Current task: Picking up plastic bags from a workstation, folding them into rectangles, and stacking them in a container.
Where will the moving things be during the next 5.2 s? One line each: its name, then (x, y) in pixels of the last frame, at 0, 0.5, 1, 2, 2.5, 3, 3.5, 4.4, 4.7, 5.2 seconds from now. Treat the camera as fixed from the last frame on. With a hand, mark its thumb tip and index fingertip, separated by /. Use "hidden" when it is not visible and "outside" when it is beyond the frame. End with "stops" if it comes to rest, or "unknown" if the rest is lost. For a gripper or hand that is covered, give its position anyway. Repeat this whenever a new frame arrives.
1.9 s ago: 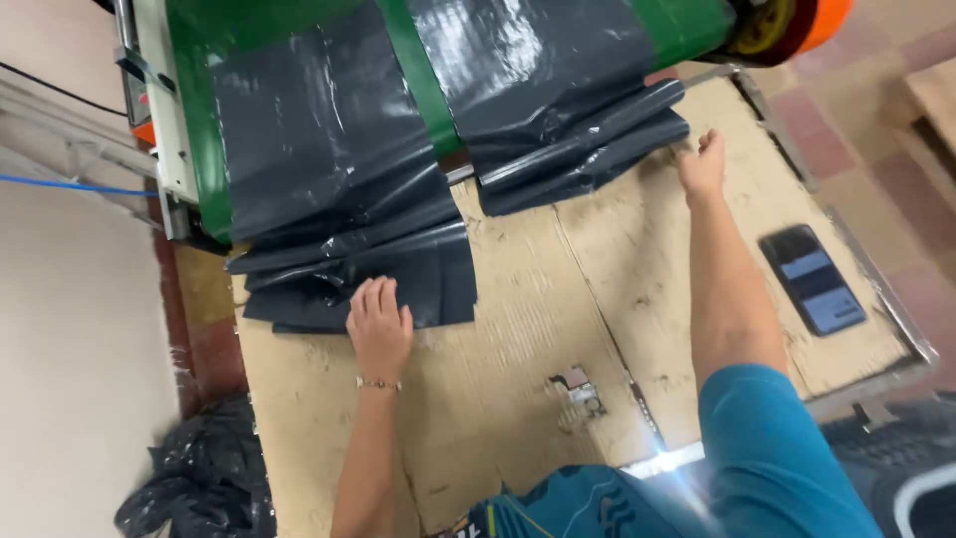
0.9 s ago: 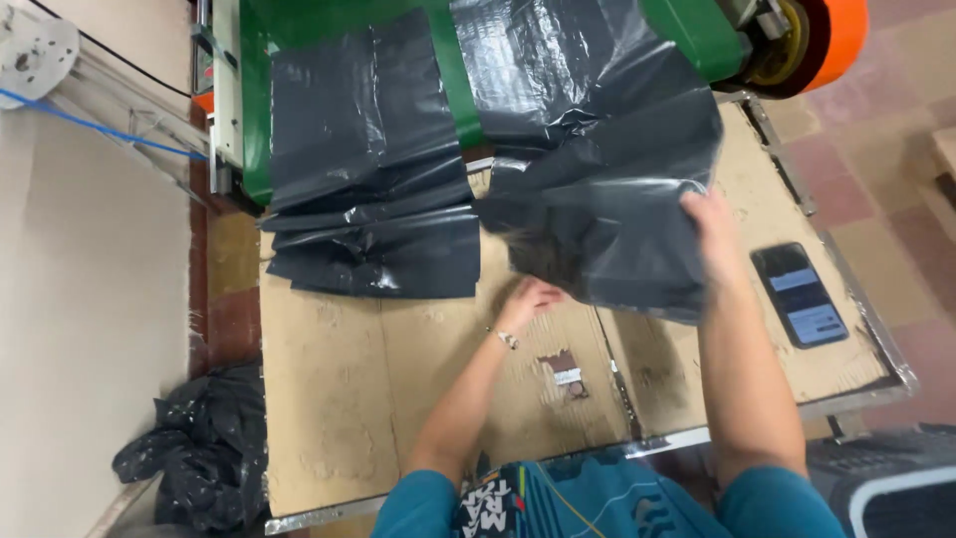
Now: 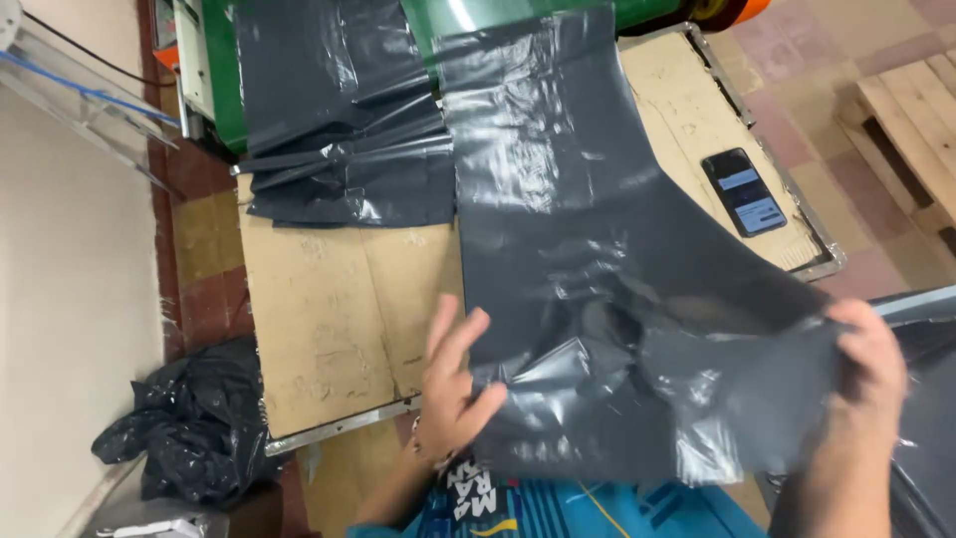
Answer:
black plastic bag: (597, 269) (585, 197) (560, 187) (569, 229) (571, 224) (589, 230) (634, 239) (640, 228) stops
black plastic bag: (344, 105) (344, 105) (344, 105) (344, 105) (344, 105) (344, 105) (344, 105) (344, 145) (345, 179) (363, 256)
left hand: (502, 377)/(468, 408) (481, 181)/(478, 149) (470, 166)/(464, 141) (457, 197)/(473, 202) (512, 303)/(505, 303) (551, 330)/(530, 322) (577, 225)/(562, 228) (448, 282)/(445, 278) (413, 233)/(418, 239) (232, 350)/(256, 344)
right hand: (842, 343)/(837, 307) (725, 131)/(726, 120) (619, 93)/(632, 69) (654, 243)/(649, 237) (557, 314)/(543, 262) (551, 325)/(545, 287) (663, 288)/(651, 296) (397, 163)/(409, 158) (389, 155)/(395, 168) (469, 287)/(486, 277)

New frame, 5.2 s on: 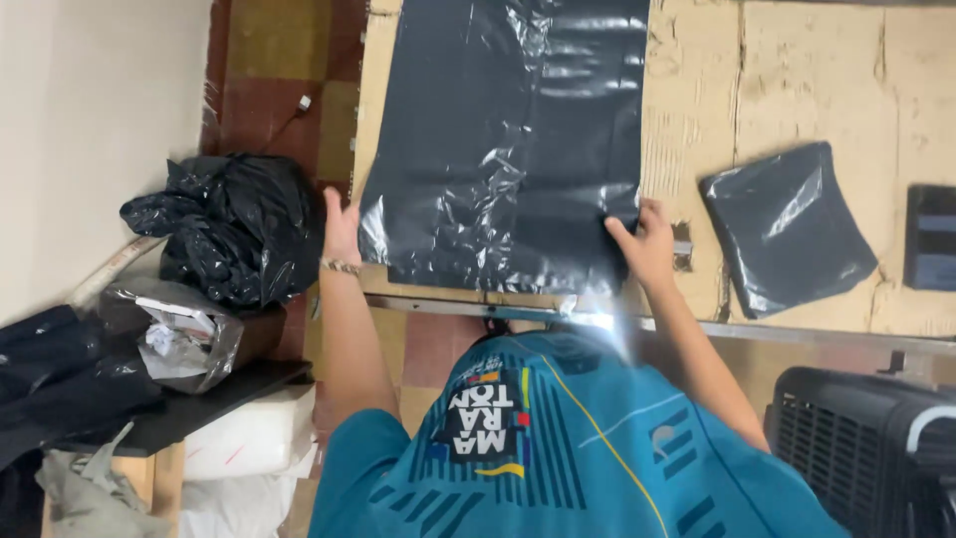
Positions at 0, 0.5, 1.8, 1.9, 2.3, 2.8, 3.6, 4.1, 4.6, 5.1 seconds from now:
black plastic bag: (511, 134) (511, 162) (559, 69) (555, 85) (545, 106) (546, 118) (545, 162) (592, 189) (616, 187) (829, 247)
left hand: (326, 179)/(341, 179) (388, 182)/(388, 202) (441, 32)/outside (448, 50)/(439, 15) (559, 88)/(557, 67) (424, 62)/(456, 82) (476, 262)/(464, 266) (513, 147)/(504, 170) (540, 161)/(519, 150) (725, 212)/(709, 178)
right hand: (606, 217)/(624, 213) (616, 216)/(629, 219) (678, 15)/(684, 18) (647, 26)/(671, 17) (624, 1)/outside (659, 160)/(653, 151) (510, 269)/(504, 216) (616, 245)/(600, 260) (617, 227)/(607, 241) (744, 276)/(763, 265)

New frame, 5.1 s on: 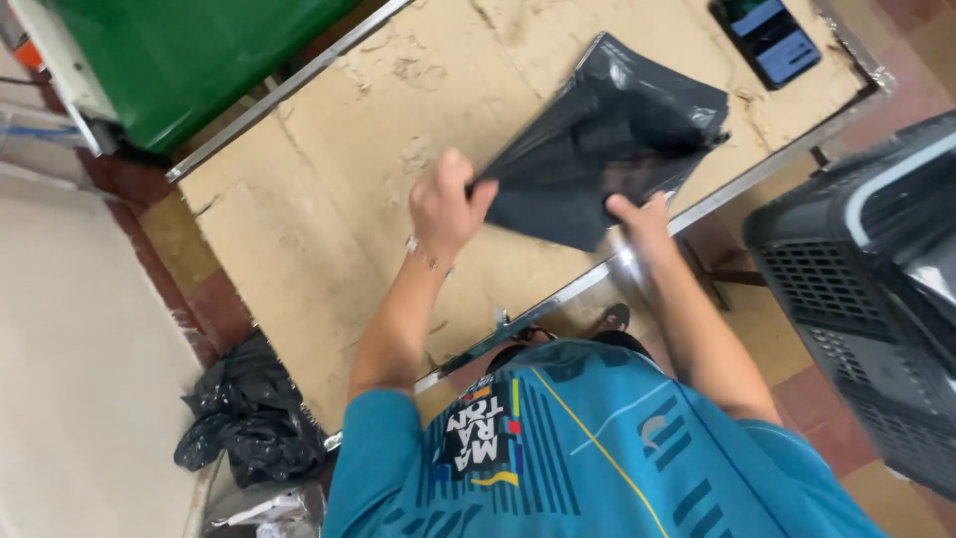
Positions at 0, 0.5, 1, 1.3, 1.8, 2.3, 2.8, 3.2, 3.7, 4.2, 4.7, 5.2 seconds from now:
black plastic bag: (583, 167) (711, 247) (694, 82) (633, 89) (680, 120) outside outside outside outside outside hidden hidden
left hand: (499, 191)/(470, 173) (585, 128)/(564, 113) (575, 90)/(557, 90) (541, 43)/(552, 84) (620, 118)/(617, 93) outside (953, 486)/outside outside (942, 532)/outside (947, 288)/outside (463, 108)/(462, 120) (244, 92)/(272, 83)
right hand: (596, 199)/(612, 174) (743, 298)/(749, 283) (715, 129)/(732, 107) (669, 138)/(677, 135) (693, 133)/(784, 73) outside outside outside outside outside (622, 105)/(615, 93) outside

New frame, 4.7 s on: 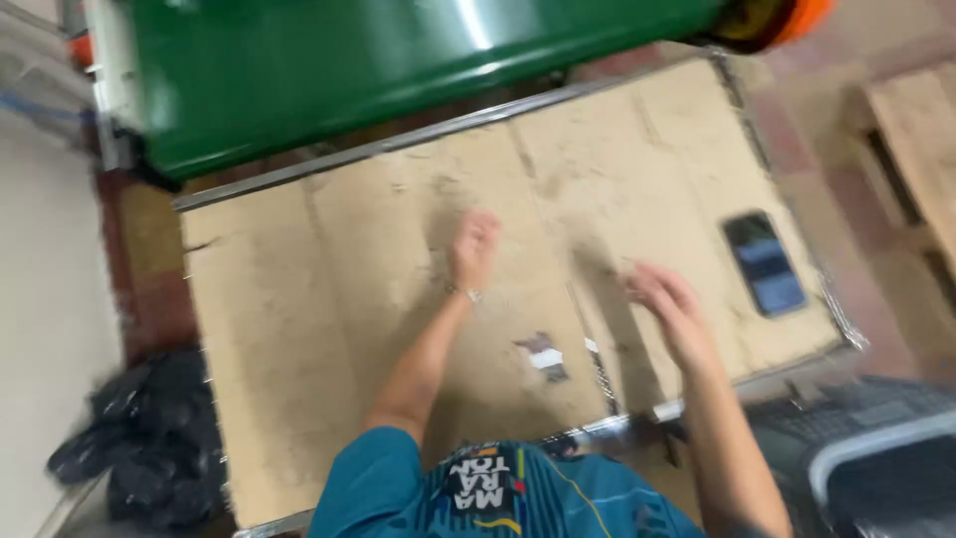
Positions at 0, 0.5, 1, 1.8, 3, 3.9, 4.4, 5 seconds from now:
black plastic bag: hidden (303, 51) (312, 173) (347, 356) (352, 311) (390, 295) (383, 300) (391, 371)
black plastic bag: hidden outside (563, 121) (590, 258) stops
left hand: (495, 228)/(490, 237) (288, 140)/(318, 136) (315, 311)/(324, 327) (205, 405)/(191, 377) (376, 337)/(356, 314) (400, 329)/(372, 294) (332, 306)/(338, 289) (322, 452)/(291, 419)
right hand: (642, 285)/(637, 267) (563, 48)/(539, 79) (559, 258)/(553, 257) (502, 338)/(498, 315) (415, 272)/(421, 255) (407, 190)/(440, 164) (453, 263)/(462, 247) (511, 363)/(488, 348)

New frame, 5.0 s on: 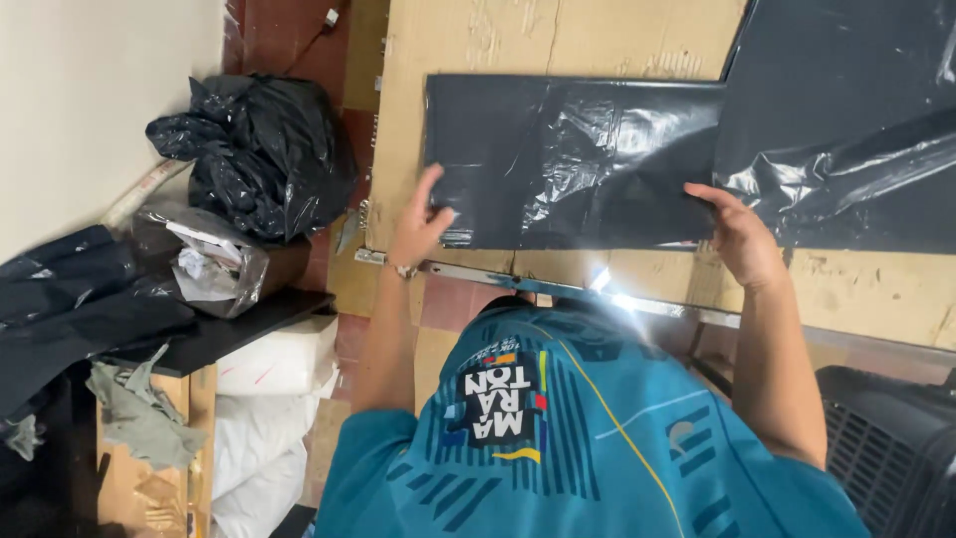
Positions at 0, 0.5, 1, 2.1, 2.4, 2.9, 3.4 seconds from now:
black plastic bag: (571, 161) (569, 160) (568, 180) (548, 163) (536, 128) stops
black plastic bag: (844, 127) (844, 127) (844, 127) (844, 127) (844, 127) (878, 115) (893, 128)
left hand: (454, 212)/(438, 164) (439, 223)/(454, 223) (476, 274)/(469, 276) (499, 130)/(475, 123) (549, 107)/(524, 70) (726, 217)/(742, 178) (753, 213)/(748, 212)
right hand: (720, 210)/(688, 186) (683, 241)/(667, 233) (525, 264)/(514, 240) (712, 250)/(707, 249) outside outside outside

